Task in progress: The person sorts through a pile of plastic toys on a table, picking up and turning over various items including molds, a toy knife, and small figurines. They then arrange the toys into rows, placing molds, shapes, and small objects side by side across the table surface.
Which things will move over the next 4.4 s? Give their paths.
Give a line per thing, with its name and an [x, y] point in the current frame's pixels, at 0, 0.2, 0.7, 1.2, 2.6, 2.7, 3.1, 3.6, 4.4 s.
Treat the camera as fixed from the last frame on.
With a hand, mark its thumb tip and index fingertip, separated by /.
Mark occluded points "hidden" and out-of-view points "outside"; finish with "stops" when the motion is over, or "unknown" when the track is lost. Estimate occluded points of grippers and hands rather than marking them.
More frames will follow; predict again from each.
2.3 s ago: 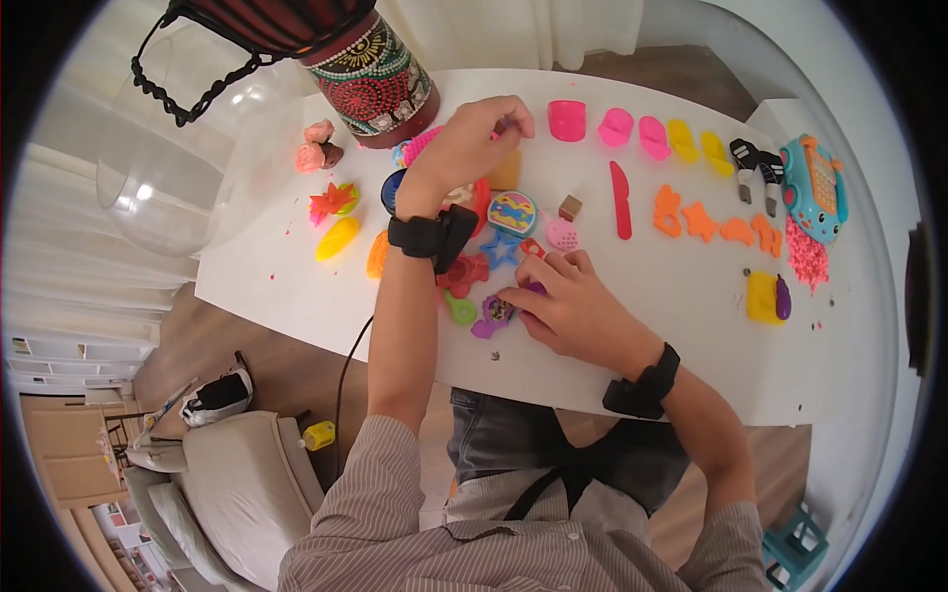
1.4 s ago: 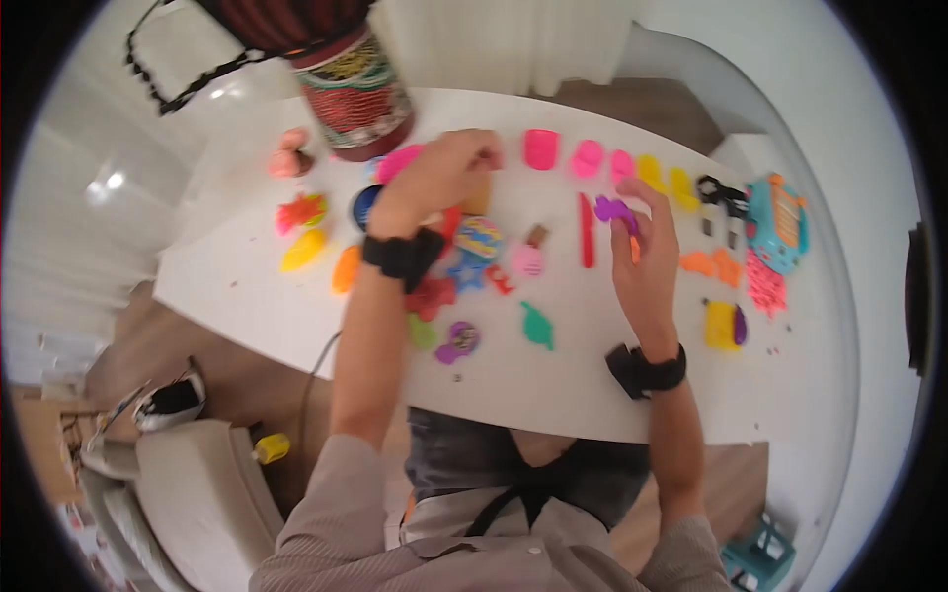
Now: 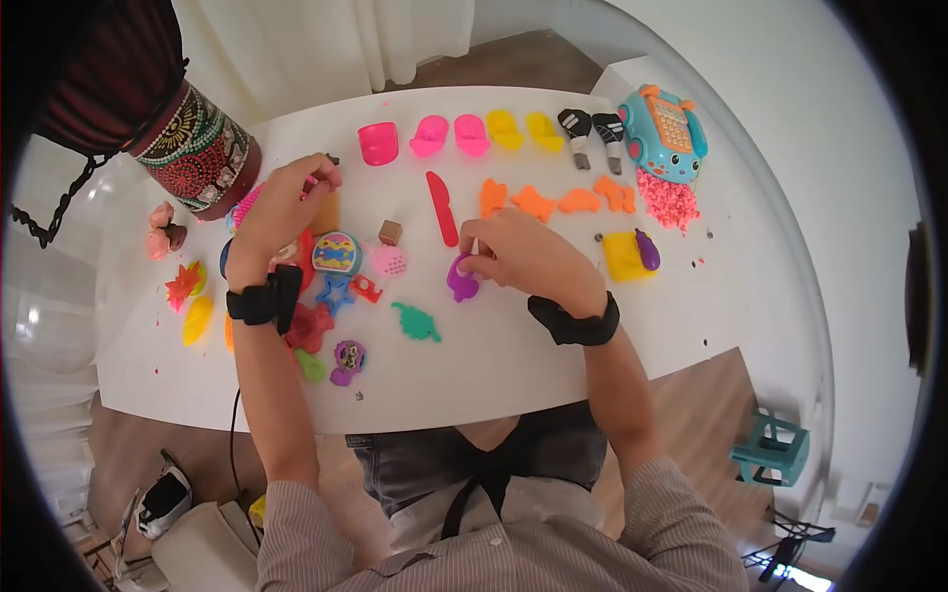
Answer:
purple duck mold: [462, 278] [468, 292] [484, 295] [522, 295] [399, 253] [435, 222] [448, 215] stops
red toy knife: [443, 207] [443, 207] [443, 207] [443, 207] [388, 256] [390, 249] [373, 241] [390, 244] [562, 301]
left hand: [324, 186]/[332, 182] [325, 187]/[332, 183] [324, 185]/[331, 179] [325, 186]/[331, 178] [384, 241]/[391, 228] [386, 242]/[391, 231] [368, 230]/[368, 199] [373, 226]/[368, 188] [349, 199]/[356, 174]
right hand: [470, 265]/[479, 253] [485, 275]/[505, 272] [494, 309]/[486, 277] [527, 329]/[528, 279] [388, 294]/[401, 252] [418, 257]/[433, 220] [434, 232]/[450, 200] [401, 296]/[388, 274] [585, 362]/[576, 332]

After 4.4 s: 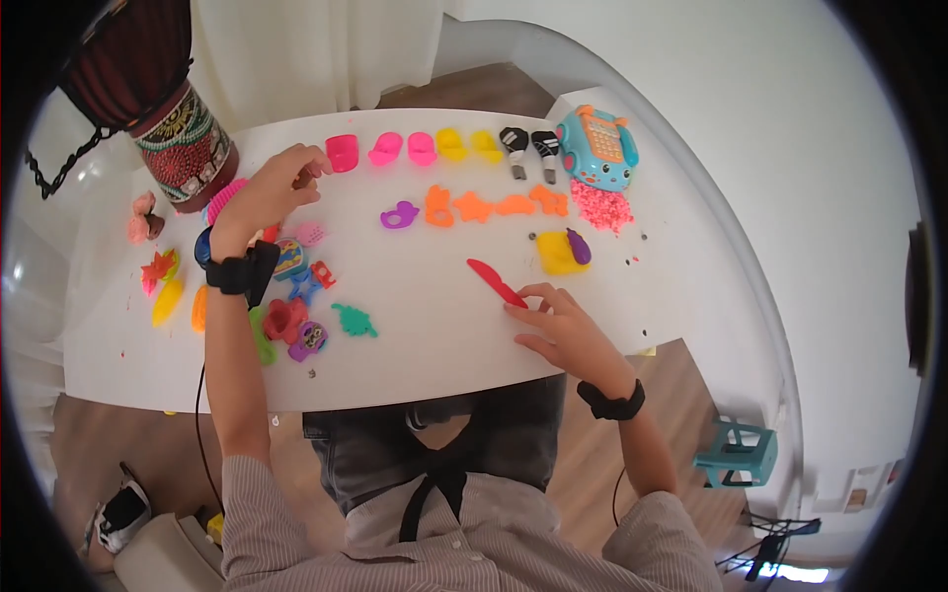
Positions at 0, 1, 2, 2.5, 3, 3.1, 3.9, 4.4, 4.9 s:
red toy knife: [496, 283] [586, 326] stops
small brown cube: hidden [467, 282] [484, 277] [512, 267] [503, 265] stops
left hand: [315, 195]/[323, 173] [478, 303]/[479, 282] [489, 291]/[483, 264] [399, 264]/[394, 251] [160, 278]/[160, 281] [149, 305]/[150, 309] [151, 274]/[160, 277] [240, 269]/[234, 258] [324, 290]/[314, 262]
right hand: [521, 341]/[511, 313] [592, 363]/[590, 353] [485, 294]/[492, 275] [516, 270]/[521, 262] [460, 293]/[460, 264] [408, 322]/[403, 287] [327, 344]/[299, 298] [340, 330]/[311, 276] [347, 283]/[334, 255]

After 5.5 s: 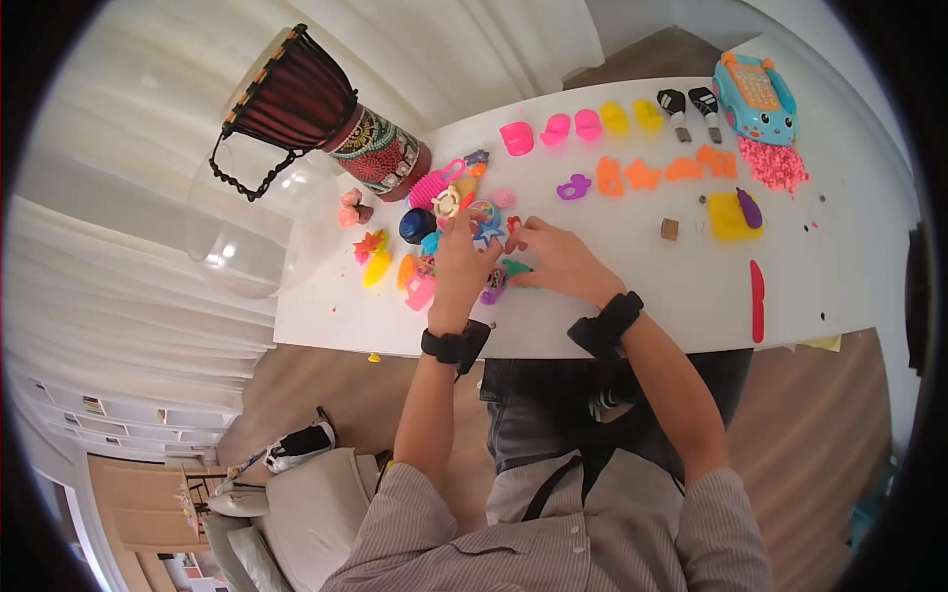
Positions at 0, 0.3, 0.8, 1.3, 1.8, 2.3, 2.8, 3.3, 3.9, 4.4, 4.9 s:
teal dinosaur mold: [515, 268] [522, 268] [515, 268] [518, 258] [521, 248] [529, 234] [537, 218] [523, 220] [516, 223] [522, 217] [510, 230]
blue star cutter: [489, 232] [489, 234] [485, 224] [574, 204] [700, 273] [526, 184] [475, 246] hidden hidden hidden hidden
left hand: [498, 242]/[483, 218] [495, 245]/[482, 224] [492, 236]/[477, 221] [565, 210]/[556, 191] [695, 275]/[692, 260] [520, 185]/[514, 180] [468, 241]/[464, 235] [486, 228]/[480, 214] [510, 226]/[506, 222] [525, 239]/[516, 209] [523, 242]/[529, 221]
right hand: [514, 279]/[514, 248] [521, 282]/[517, 260] [521, 280]/[511, 254] [519, 269]/[512, 245] [512, 256]/[508, 237] [530, 237]/[526, 215] [547, 222]/[537, 195] [533, 227]/[523, 199] [531, 237]/[523, 201] [534, 226]/[528, 201] [534, 216]/[528, 199]

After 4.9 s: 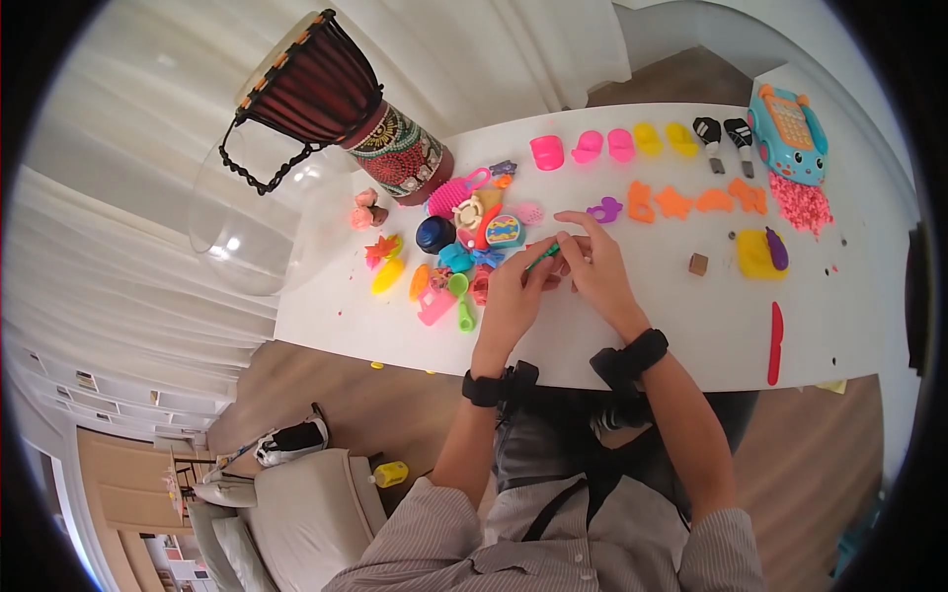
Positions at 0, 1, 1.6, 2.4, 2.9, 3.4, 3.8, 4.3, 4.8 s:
teal dinosaur mold: [544, 256] [534, 277] stops
orange-red maple leaf toy: [381, 249] [381, 249] [381, 249] [376, 246] [377, 225] [402, 225] stops
lime green round lid: [394, 247] [394, 247] [394, 247] [394, 247] [394, 247] [400, 244] [387, 228] [407, 207] [509, 228]
left hand: [550, 265]/[557, 243] [473, 318]/[459, 293] [463, 311]/[448, 286] [383, 250]/[384, 238] [388, 233]/[385, 229] [414, 250]/[398, 230] [397, 232]/[384, 213] [415, 217]/[405, 188] [493, 236]/[497, 221]
right hand: [564, 239]/[559, 221] [571, 252]/[557, 248] [567, 255]/[555, 252] [557, 257]/[548, 253] [556, 258]/[548, 253] [556, 259]/[549, 254] [556, 260]/[549, 254] [557, 259]/[549, 254] [545, 250]/[540, 232]

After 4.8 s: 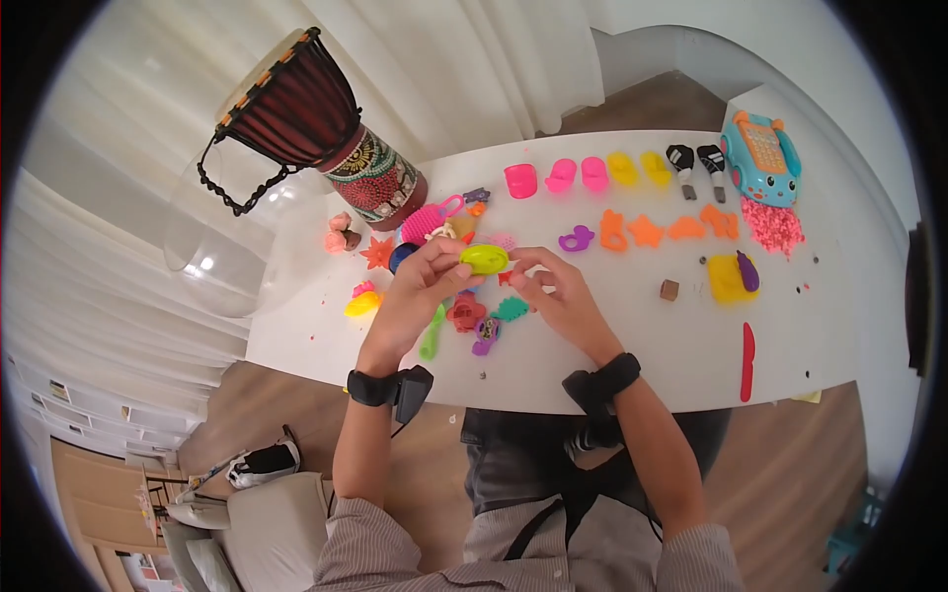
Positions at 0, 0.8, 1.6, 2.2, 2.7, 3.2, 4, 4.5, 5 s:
lime green round lid: [483, 259] [512, 268] [540, 284] [544, 284] [540, 270] [535, 279] [533, 271] [537, 277] [544, 275]
yellow toy banana: [363, 303] [363, 303] [363, 303] [363, 303] [361, 303] [359, 303] [347, 285] [401, 269] [611, 250]
left hand: [467, 266]/[471, 252] [503, 300]/[496, 272] [551, 324]/[531, 252] [550, 312]/[537, 250] [406, 273]/[387, 246] [373, 310]/[359, 278] [350, 281]/[350, 269] [383, 261]/[398, 247] [588, 259]/[583, 230]
right hand: [518, 280]/[513, 261] [533, 273]/[519, 243] [550, 250]/[532, 260] [567, 250]/[543, 257] [535, 264]/[543, 257] [533, 268]/[543, 244] [535, 267]/[533, 252] [532, 275]/[533, 257] [537, 267]/[538, 252]

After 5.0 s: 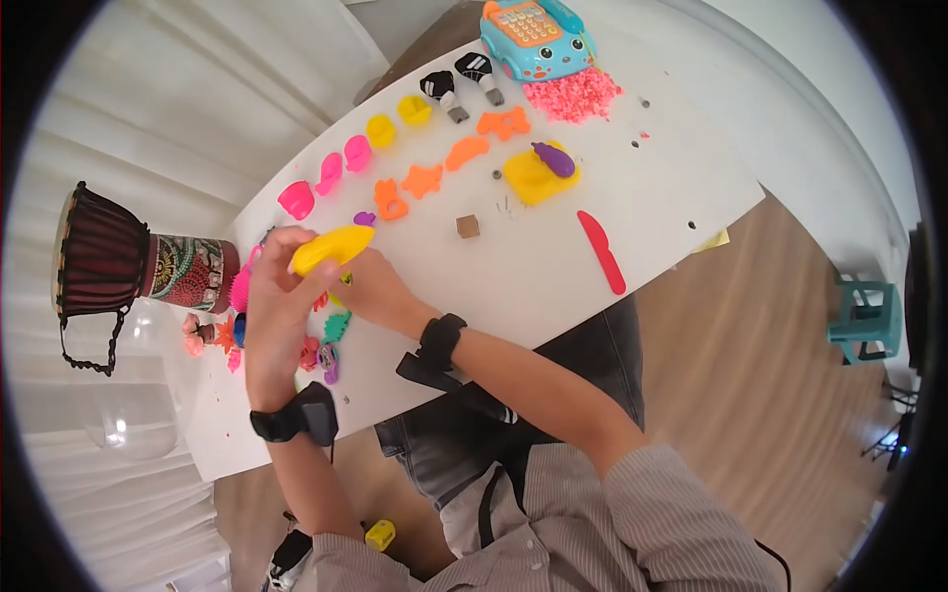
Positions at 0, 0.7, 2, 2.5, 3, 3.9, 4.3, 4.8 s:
small brown cube: [468, 226] [468, 226] [486, 195] [543, 185] [547, 224] [554, 232] [556, 219] [573, 232]
yellow toy banana: [332, 249] [305, 275] [438, 233] [485, 210] [489, 213] [500, 208] [490, 203] [492, 200]
left hand: [331, 264]/[318, 238] [317, 288]/[294, 264] [455, 250]/[436, 215] [503, 234]/[466, 196] [512, 229]/[481, 179] [521, 232]/[483, 180] [509, 230]/[469, 182] [500, 237]/[452, 190]
right hand: [328, 282]/[324, 267] [326, 339]/[325, 338] [490, 207]/[473, 186] [550, 190]/[528, 165] [556, 231]/[536, 209] [567, 237]/[556, 224] [567, 225]/[551, 210] [585, 235]/[569, 223]

